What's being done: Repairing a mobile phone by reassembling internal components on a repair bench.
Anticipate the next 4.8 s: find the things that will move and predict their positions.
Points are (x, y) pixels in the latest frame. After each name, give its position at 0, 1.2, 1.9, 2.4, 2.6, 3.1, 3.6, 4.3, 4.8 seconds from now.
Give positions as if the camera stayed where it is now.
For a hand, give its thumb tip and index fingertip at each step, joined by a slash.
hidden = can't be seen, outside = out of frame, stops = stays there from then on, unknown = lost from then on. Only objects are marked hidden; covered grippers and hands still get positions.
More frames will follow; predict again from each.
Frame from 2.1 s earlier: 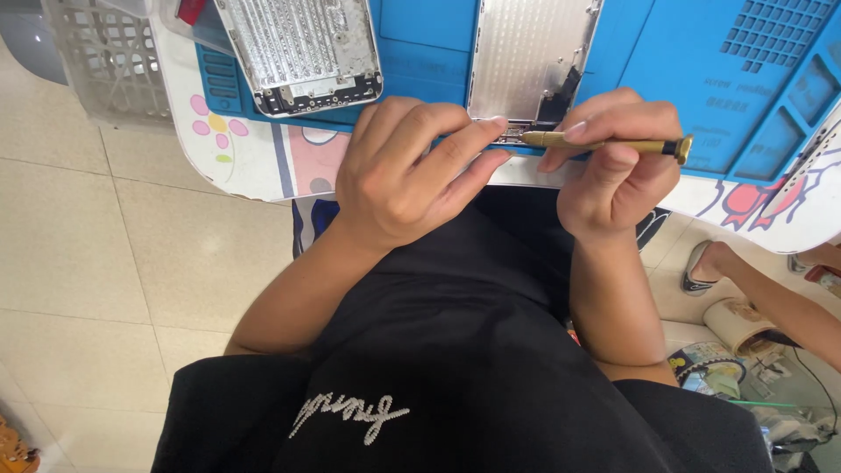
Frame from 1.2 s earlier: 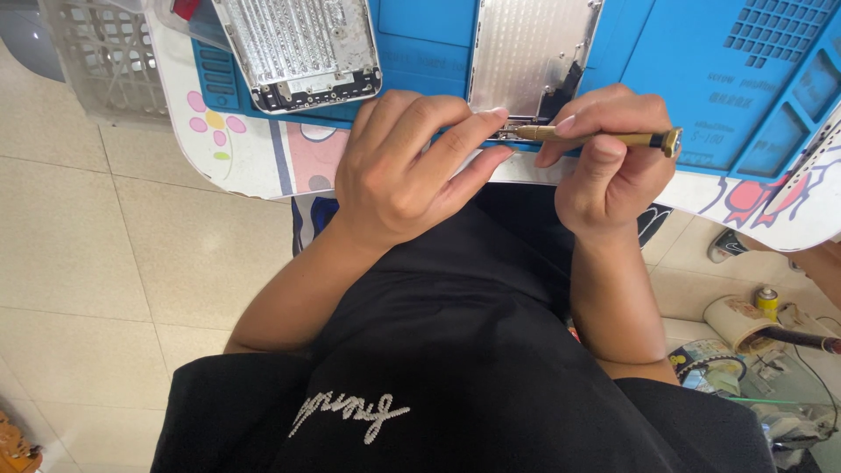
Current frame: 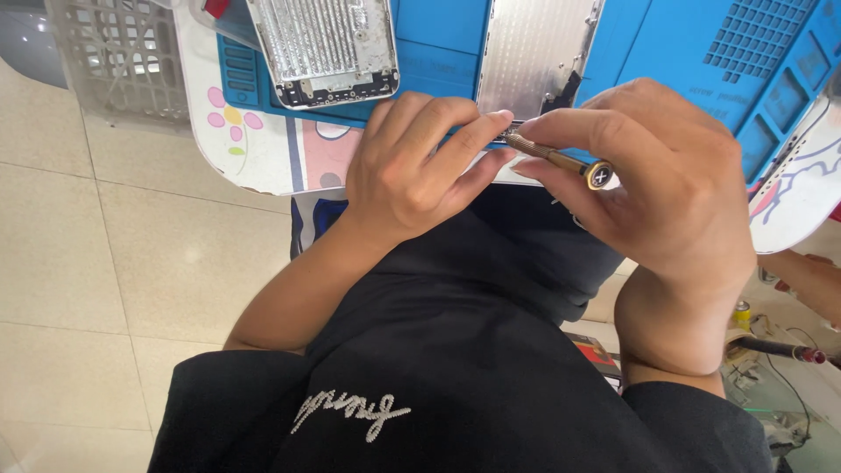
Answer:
gold precision screwdriver: (549, 155) (538, 174) (516, 170) (528, 166) (532, 164) (542, 166) (691, 120) (731, 95) outside
left hand: (500, 154)/(503, 114) (500, 155)/(502, 117) (496, 156)/(500, 117) (499, 160)/(499, 119) (498, 159)/(499, 119) (494, 157)/(499, 115) (504, 163)/(497, 129) (518, 184)/(528, 122) (527, 176)/(522, 116)
right hand: (516, 163)/(540, 128) (519, 170)/(566, 184) (502, 164)/(546, 190) (500, 164)/(560, 187) (506, 159)/(565, 188) (493, 163)/(571, 193) (664, 125)/(679, 112) (684, 75)/(708, 69) outside

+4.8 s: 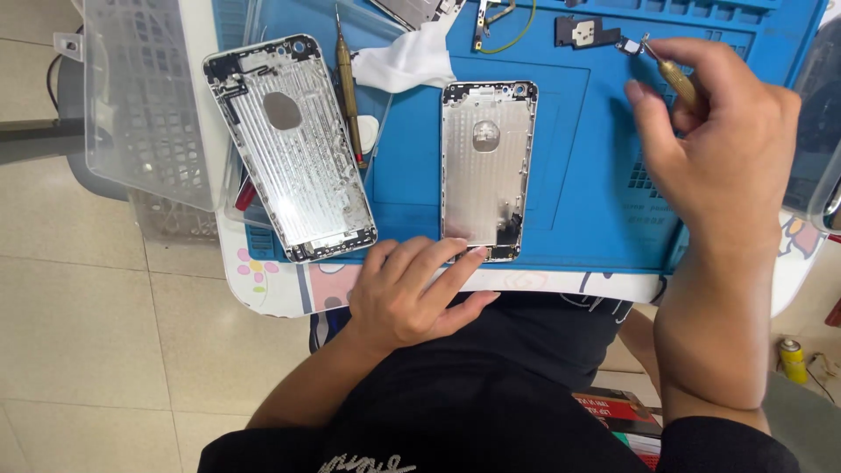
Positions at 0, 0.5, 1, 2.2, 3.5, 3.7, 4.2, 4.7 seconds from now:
gold precision screwdriver: (681, 83) (653, 75) (637, 79) (627, 164) (603, 177) (604, 180) (626, 146) (668, 142)
black loudspeaker module: (585, 33) (585, 33) (574, 59) (566, 189) (572, 198) (574, 201) (584, 202) (587, 201)
left hand: (491, 291)/(477, 249) (495, 295)/(473, 245) (493, 293)/(471, 246) (473, 270)/(468, 238) (555, 263)/(563, 212) (556, 263)/(562, 213) (557, 266)/(564, 217) (545, 266)/(557, 232)
right hand: (645, 97)/(658, 70) (628, 90)/(643, 39) (602, 82)/(617, 72) (598, 199)/(595, 165) (593, 197)/(596, 178) (594, 195)/(606, 177) (612, 156)/(625, 146) (634, 166)/(653, 145)

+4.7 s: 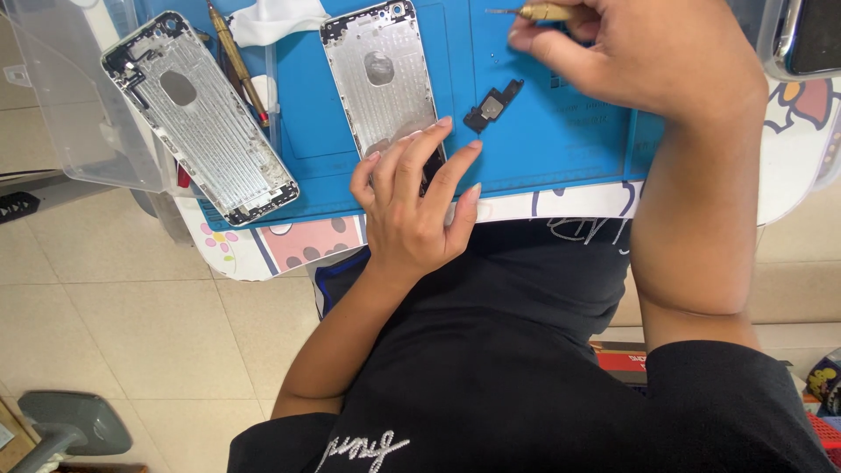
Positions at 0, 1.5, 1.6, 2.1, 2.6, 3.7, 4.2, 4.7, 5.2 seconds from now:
gold precision screwdriver: (552, 13) (533, 223) (529, 225) (518, 245) (523, 258) (463, 146) (455, 147) (465, 146) (465, 142)
black loudspeaker module: (493, 106) (475, 250) (462, 251) (464, 268) (468, 273) (427, 171) stops
left hand: (474, 186)/(472, 147) (473, 261)/(470, 249) (458, 261)/(458, 255) (460, 287)/(471, 276) (469, 288)/(481, 280) (429, 201)/(410, 160) (432, 196)/(418, 168) (448, 205)/(419, 145) (455, 205)/(425, 142)
right hand: (523, 52)/(543, 24) (508, 244)/(505, 218) (499, 246)/(502, 224) (491, 250)/(492, 244) (494, 255)/(493, 246) (438, 143)/(444, 128) (430, 148)/(437, 133) (436, 145)/(450, 136) (439, 146)/(450, 135)

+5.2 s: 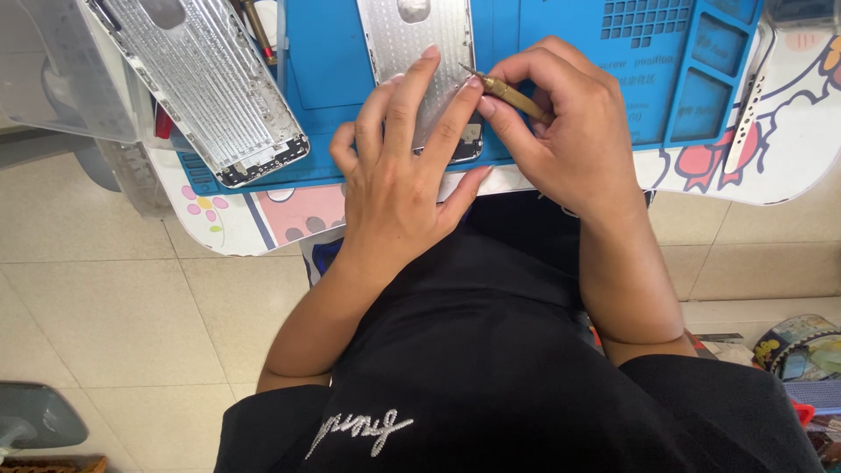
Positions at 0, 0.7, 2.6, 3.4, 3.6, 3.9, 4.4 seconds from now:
gold precision screwdriver: (516, 100) (505, 101) hidden outside (586, 69) (551, 99) (528, 135)
small silver vibration motor: hidden hidden hidden (612, 18) (547, 84) (514, 110) (492, 135)
left hand: (489, 173)/(472, 95) (474, 171)/(459, 117) (469, 180)/(461, 148) stops

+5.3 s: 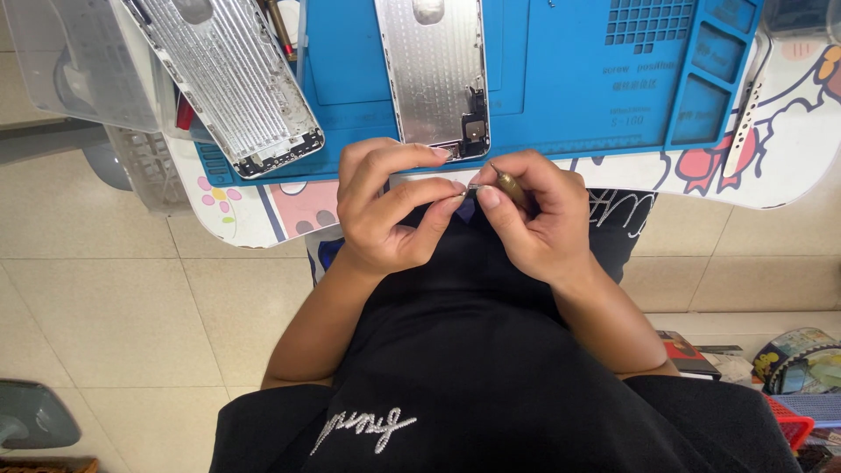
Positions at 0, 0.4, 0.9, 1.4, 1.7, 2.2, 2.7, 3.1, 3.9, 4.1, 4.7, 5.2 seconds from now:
gold precision screwdriver: (514, 192) (507, 203) (505, 204) (512, 203) (508, 203) (501, 202) (499, 214) (506, 204) (549, 160) (531, 146) (522, 146) (524, 141)
small silver vibration motor: (470, 189) (466, 205) (466, 212) (468, 210) (467, 205) (471, 209) (464, 206) (469, 198) (475, 213) (474, 211) stops
left hand: (464, 199)/(454, 188) (449, 212)/(447, 203) (452, 217)/(457, 195) (467, 222)/(453, 198) (471, 223)/(452, 206) (476, 235)/(461, 207) (470, 224)/(453, 198) (478, 214)/(466, 183) (475, 222)/(471, 196) (475, 223)/(471, 196) (478, 218)/(474, 190) (480, 212)/(476, 182)
right hand: (484, 186)/(487, 181) (473, 212)/(474, 193) (468, 220)/(477, 204) (478, 213)/(481, 197) (482, 204)/(481, 203) (482, 205)/(475, 205) (473, 216)/(469, 210) (483, 200)/(477, 198) (499, 156)/(511, 141) (489, 145)/(492, 117) (475, 153)/(483, 111) (472, 144)/(488, 105)

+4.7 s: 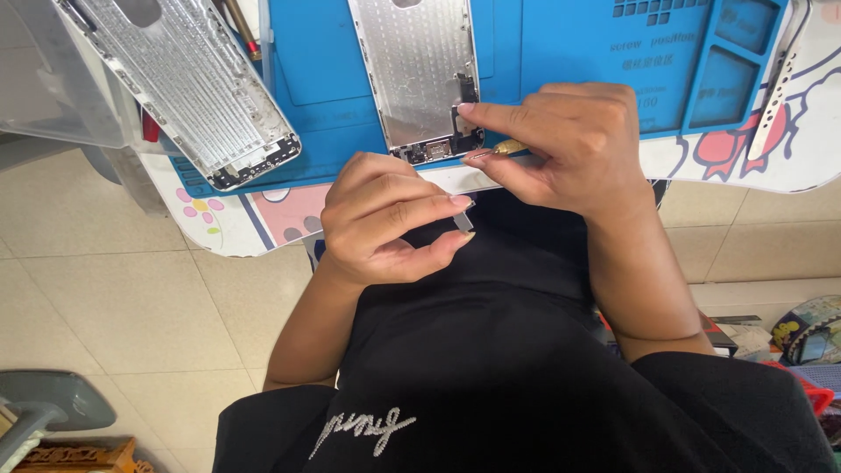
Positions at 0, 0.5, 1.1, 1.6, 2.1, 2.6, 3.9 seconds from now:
small silver vibration motor: (463, 219) (464, 218) (441, 94) (435, 94) (448, 91) (451, 89) (457, 90)
left hand: (468, 229)/(460, 204) (470, 223)/(461, 196) (438, 113)/(441, 64) (442, 116)/(440, 64) (442, 107)/(448, 71) (449, 103)/(453, 66) (454, 93)/(453, 73)
right hand: (462, 157)/(468, 112) (457, 150)/(472, 106) (457, 157)/(470, 105) (462, 150)/(471, 110) (462, 142)/(469, 110) (462, 139)/(469, 110) (465, 135)/(468, 112)

